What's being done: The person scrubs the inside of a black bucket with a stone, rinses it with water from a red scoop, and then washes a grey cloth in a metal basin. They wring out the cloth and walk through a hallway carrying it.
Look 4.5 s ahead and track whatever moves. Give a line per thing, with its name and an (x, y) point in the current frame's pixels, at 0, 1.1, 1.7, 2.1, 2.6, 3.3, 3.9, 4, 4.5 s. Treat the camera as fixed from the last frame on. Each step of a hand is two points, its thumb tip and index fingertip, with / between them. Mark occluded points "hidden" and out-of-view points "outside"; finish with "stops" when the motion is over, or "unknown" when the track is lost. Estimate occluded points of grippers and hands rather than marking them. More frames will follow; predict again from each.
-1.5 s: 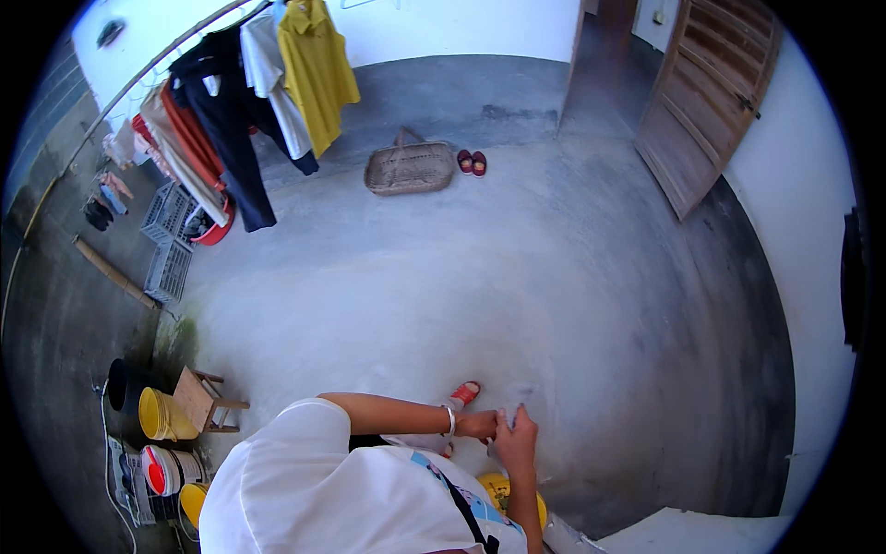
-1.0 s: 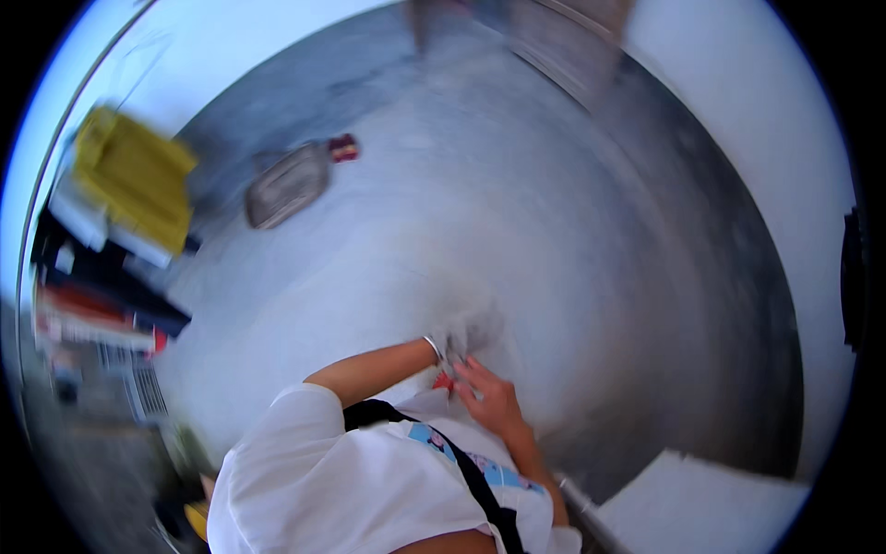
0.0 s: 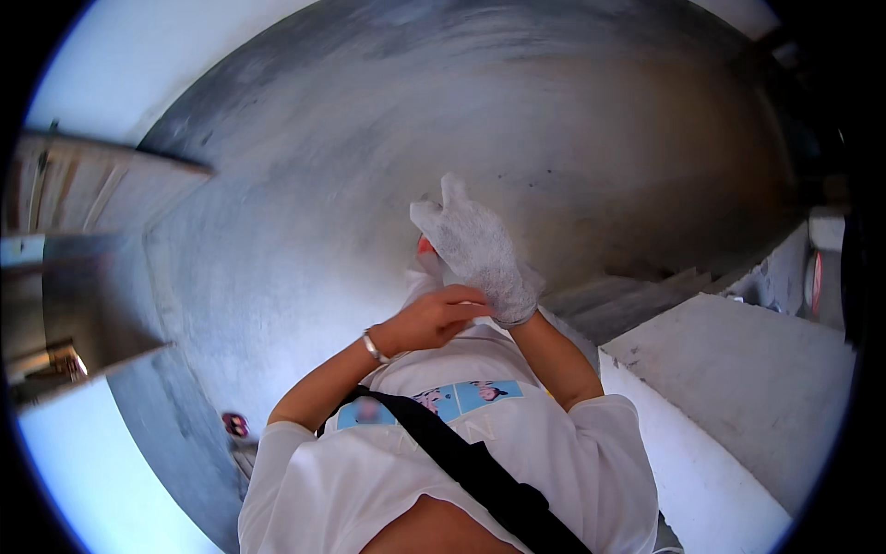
grey cloth glove: (473, 247) (675, 141) (729, 112) (757, 123) (776, 137) (793, 145) (807, 154) stops
left hand: (464, 324)/(491, 314) (511, 74)/(517, 88) (597, 35)/(592, 42) (664, 28)/(663, 38) (720, 58)/(717, 65) (795, 106)/(797, 110) unknown
right hand: (451, 237)/(446, 225) (669, 118)/(672, 119) (723, 95)/(723, 96) (753, 113)/(754, 117) (774, 128)/(775, 130) (792, 139)/(792, 141) (805, 147)/(806, 148) stops

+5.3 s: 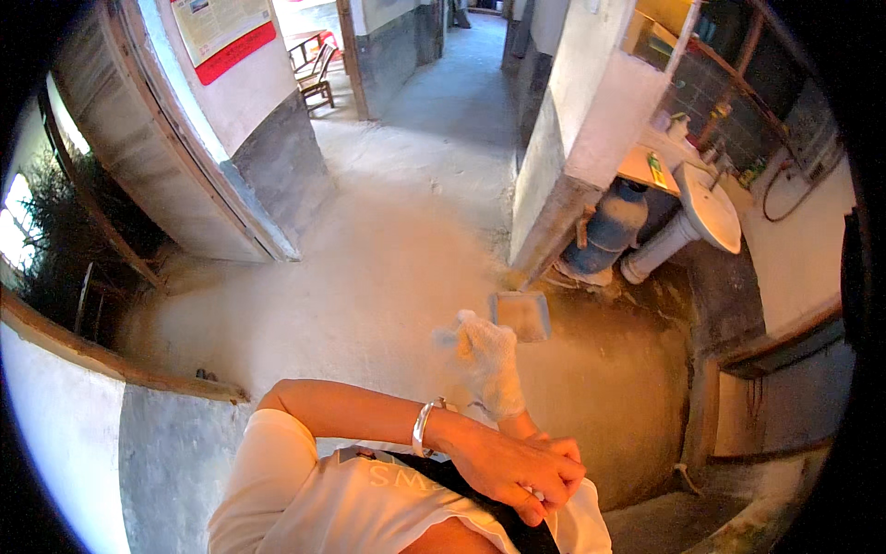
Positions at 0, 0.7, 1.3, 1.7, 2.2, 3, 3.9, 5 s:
grey cloth glove: (487, 360) (490, 247) (448, 275) (444, 322) (417, 401) (445, 526) outside outside
dustpan with long wooden handle: (521, 316) (521, 316) (524, 308) (520, 309) (517, 307) (322, 390) (284, 518) outside
left hand: (533, 530)/(525, 510) (463, 238)/(478, 222) (441, 281)/(440, 281) (432, 323)/(425, 324) (422, 417)/(419, 421) (461, 525)/(463, 527) outside outside
right hand: (465, 343)/(466, 335) (475, 264)/(475, 255) (586, 235)/(599, 227) (573, 213)/(571, 222) (523, 209)/(526, 215) (259, 410)/(265, 402) outside unknown

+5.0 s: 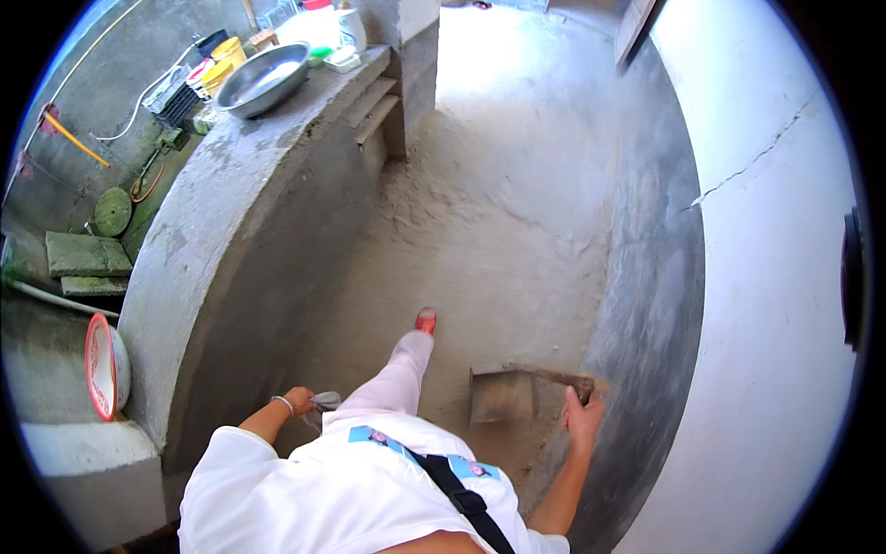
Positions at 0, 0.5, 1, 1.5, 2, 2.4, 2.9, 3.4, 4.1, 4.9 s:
grey cloth glove: (323, 407) (409, 213) (450, 140) (480, 85) (525, 49) (531, 42) (552, 13) (570, 4) outside outside
dustpan with long wooden handle: (501, 396) (554, 262) (583, 166) (597, 103) (611, 67) (610, 39) (603, 4) outside outside outside
left hand: (316, 406)/(314, 404) (392, 215)/(390, 216) (440, 134)/(436, 136) (475, 80)/(470, 81) (515, 44)/(509, 44) (528, 38)/(523, 39) (547, 9)/(544, 9) (567, 1)/(564, 2) outside outside
right hand: (572, 387)/(574, 396) (631, 214)/(632, 226) (632, 107)/(635, 115) (633, 56)/(636, 62) (636, 31)/(638, 34) (630, 11)/(632, 14) outside outside outside outside

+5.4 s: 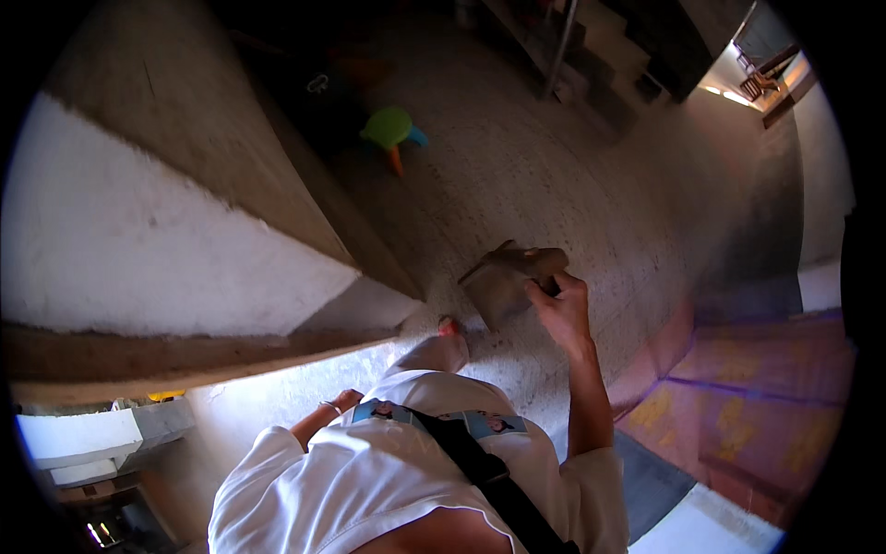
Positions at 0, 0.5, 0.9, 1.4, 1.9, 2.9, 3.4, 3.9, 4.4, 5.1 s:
grey cloth glove: (369, 384) (385, 350) (424, 296) (405, 274) (386, 250) (439, 144) (437, 153) (458, 182) (496, 260) (593, 234)
dustpan with long wooden handle: (498, 289) (437, 201) (416, 180) (378, 157) (355, 152) (371, 186) stops
green plastic stool with orange and blue legs: (389, 130) (389, 130) (389, 130) (389, 130) (389, 130) (389, 130) (384, 125) (385, 95) (419, 120) (521, 209)
left hand: (364, 403)/(364, 404) (376, 398)/(372, 394) (408, 349)/(403, 355) (432, 325)/(430, 328) (394, 265)/(391, 275) (442, 142)/(441, 151) (439, 143)/(445, 153) (470, 186)/(464, 198) (511, 268)/(515, 268) (582, 257)/(560, 275)
right hand: (530, 286)/(535, 283) (414, 190)/(408, 169) (380, 142)/(368, 136) (344, 134)/(330, 132) (319, 127)/(306, 122) (415, 128)/(422, 128) (399, 127)/(402, 131) (396, 99)/(393, 90) (450, 114)/(436, 106) (522, 170)/(508, 169)

